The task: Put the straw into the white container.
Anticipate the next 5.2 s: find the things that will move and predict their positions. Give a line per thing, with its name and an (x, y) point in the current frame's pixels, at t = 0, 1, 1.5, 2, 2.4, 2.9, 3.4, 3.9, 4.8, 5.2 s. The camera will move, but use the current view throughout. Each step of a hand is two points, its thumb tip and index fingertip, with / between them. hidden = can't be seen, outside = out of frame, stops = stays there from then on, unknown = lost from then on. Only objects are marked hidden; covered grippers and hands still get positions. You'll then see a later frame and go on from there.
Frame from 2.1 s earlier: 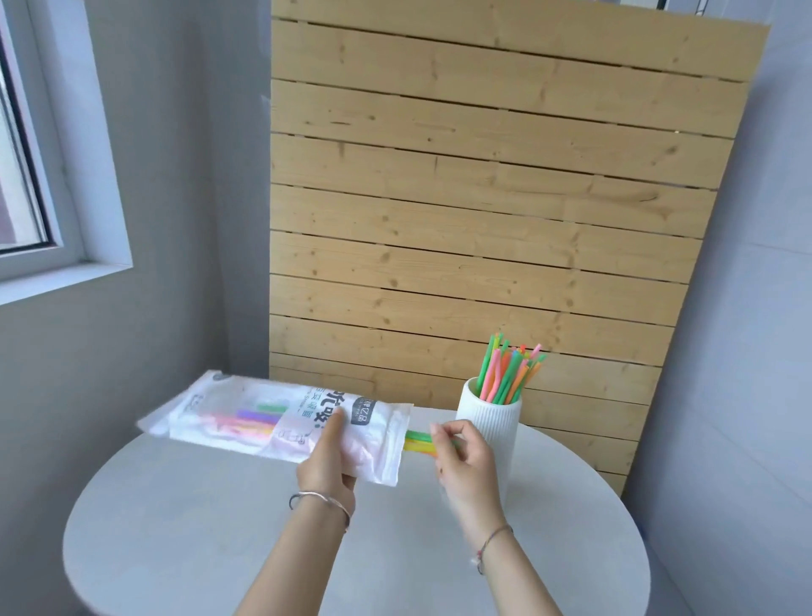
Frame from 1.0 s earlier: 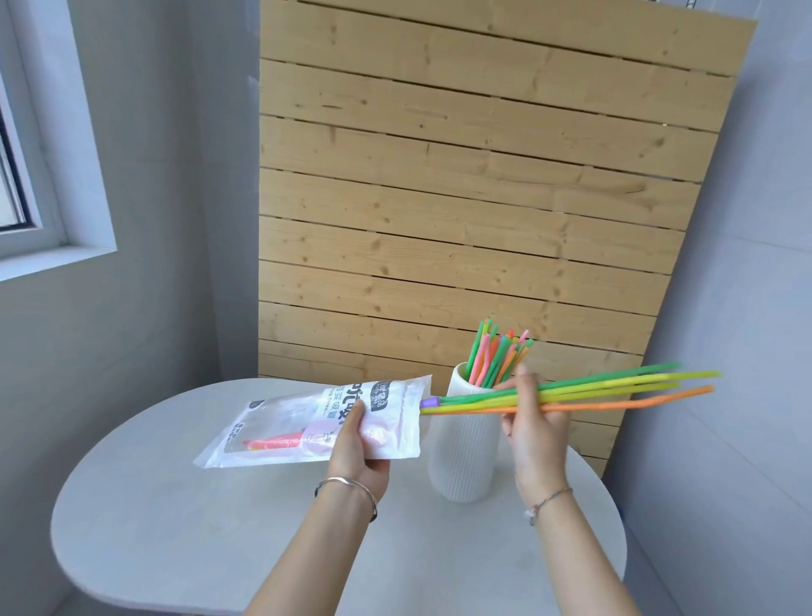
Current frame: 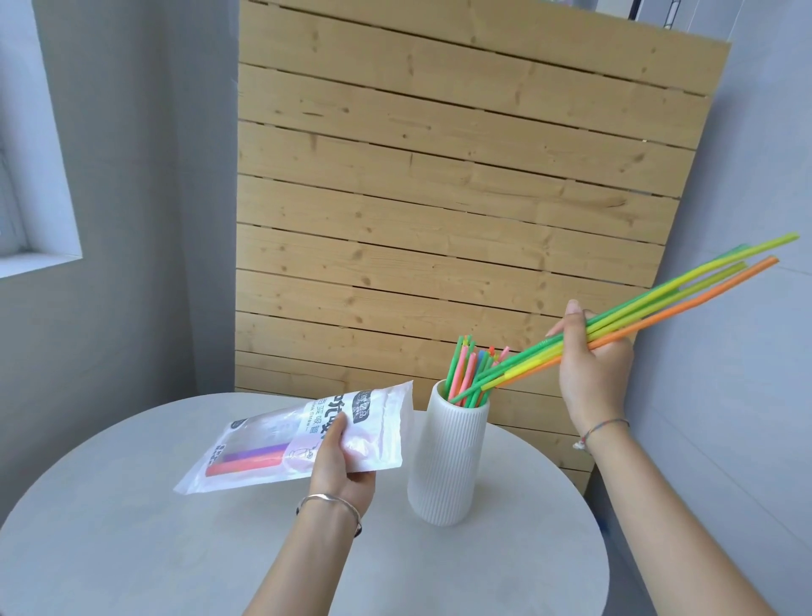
translucent white plastic straw package: (302, 441) (301, 443) (292, 436) (303, 358) (232, 366) (253, 430) (293, 434) (317, 430) (301, 424) (299, 429)
bunch of thin green, yellow and orange straws: (622, 321) (471, 384) hidden hidden hidden hidden hidden hidden hidden hidden
bunch of purple, pink and red straws: hidden hidden hidden (290, 351) (372, 462) (386, 432) (445, 423) (470, 412) (538, 304) (469, 331)
bunch of thick purple, pink and yellow straws: hidden hidden hidden hidden hidden hidden (403, 461) (428, 466) (333, 436) (332, 440)
left hand: (357, 409)/(362, 410) (356, 410)/(361, 413) (346, 399)/(353, 404) (371, 396)/(359, 402) (315, 381)/(303, 385) (312, 403)/(319, 408) (348, 413)/(360, 414) (362, 415)/(378, 416) (340, 404)/(363, 405) (339, 407)/(354, 408)
right hand: (579, 303)/(551, 338) (470, 313)/(457, 316) (451, 395)/(435, 387) (403, 464)/(386, 451) (378, 437)/(367, 456) (422, 413)/(421, 423) (445, 399)/(423, 409) (453, 385)/(428, 410) (506, 284)/(497, 321) (437, 331)/(446, 350)

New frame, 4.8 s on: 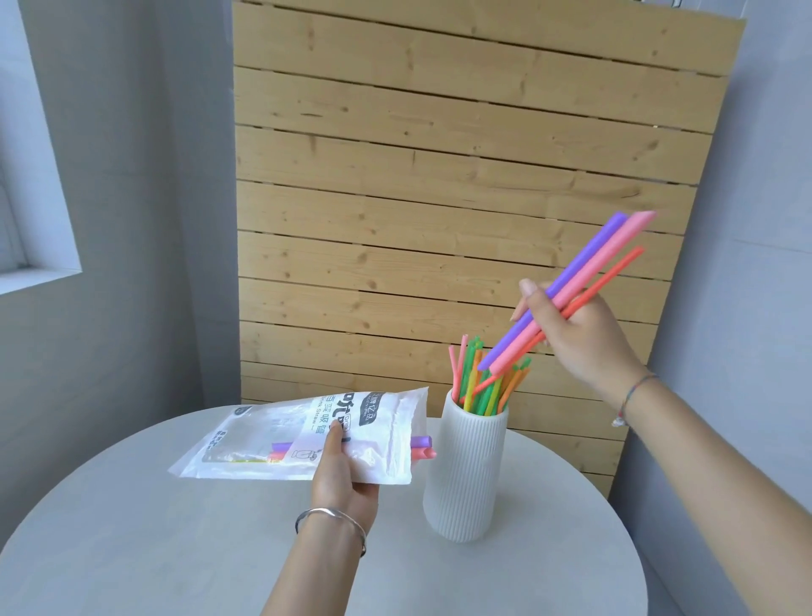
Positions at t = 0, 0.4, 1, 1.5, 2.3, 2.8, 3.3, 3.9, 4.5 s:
translucent white plastic straw package: (308, 439) (306, 444) (302, 445) (296, 447) (290, 339) (258, 437) (284, 438) stops
bunch of purple, pink and red straws: (562, 301) (486, 334) (479, 376) hidden hidden hidden hidden hidden hidden
bunch of thick purple, pink and yellow straws: (343, 451) (342, 455) (338, 456) (332, 458) (381, 510) (429, 444) (568, 336) (499, 349) (475, 386)
left hand: (349, 416)/(374, 416) (349, 419)/(364, 420) (343, 420)/(360, 423) (336, 424)/(355, 429) (350, 382)/(345, 374) (315, 420)/(325, 435) (329, 420)/(332, 432) stops
right hand: (525, 281)/(516, 322) (450, 335)/(460, 355) (475, 285)/(468, 268) (443, 351)/(452, 312) (375, 471)/(361, 485) (445, 419)/(446, 423) (575, 292)/(540, 332) (471, 330)/(482, 344) (471, 378)/(474, 324)

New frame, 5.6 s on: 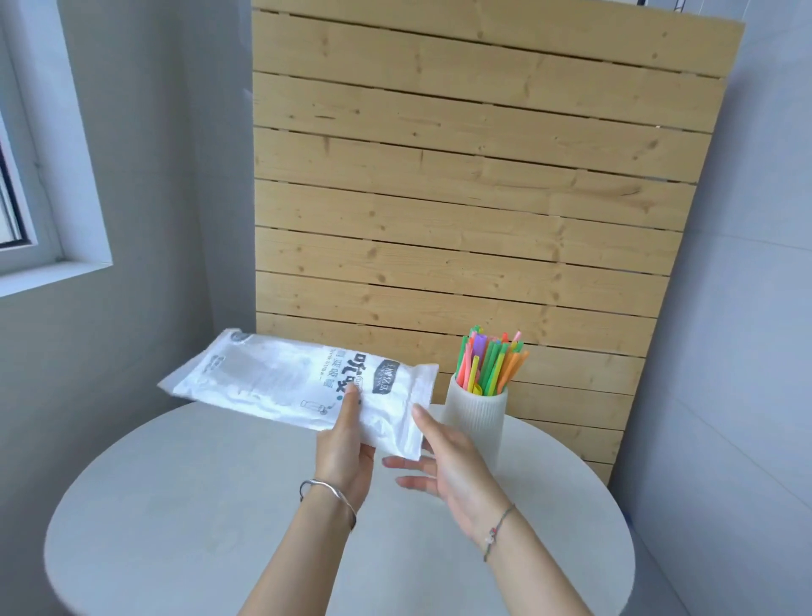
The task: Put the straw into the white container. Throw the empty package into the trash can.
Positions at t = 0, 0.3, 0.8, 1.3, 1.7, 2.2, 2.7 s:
translucent white plastic straw package: (304, 387) (345, 372) (396, 437) (411, 449) (477, 435) outside outside
left hand: (360, 384)/(375, 386) (331, 365)/(235, 403) (393, 404)/(361, 427) (378, 373)/(336, 339) (426, 345)/(398, 294) (609, 526)/(607, 518) (641, 582)/(639, 579)
right hand: (405, 410)/(391, 426) (463, 388)/(456, 413) (505, 371)/(493, 374) (448, 397)/(476, 341) (499, 441)/(510, 414) outside outside

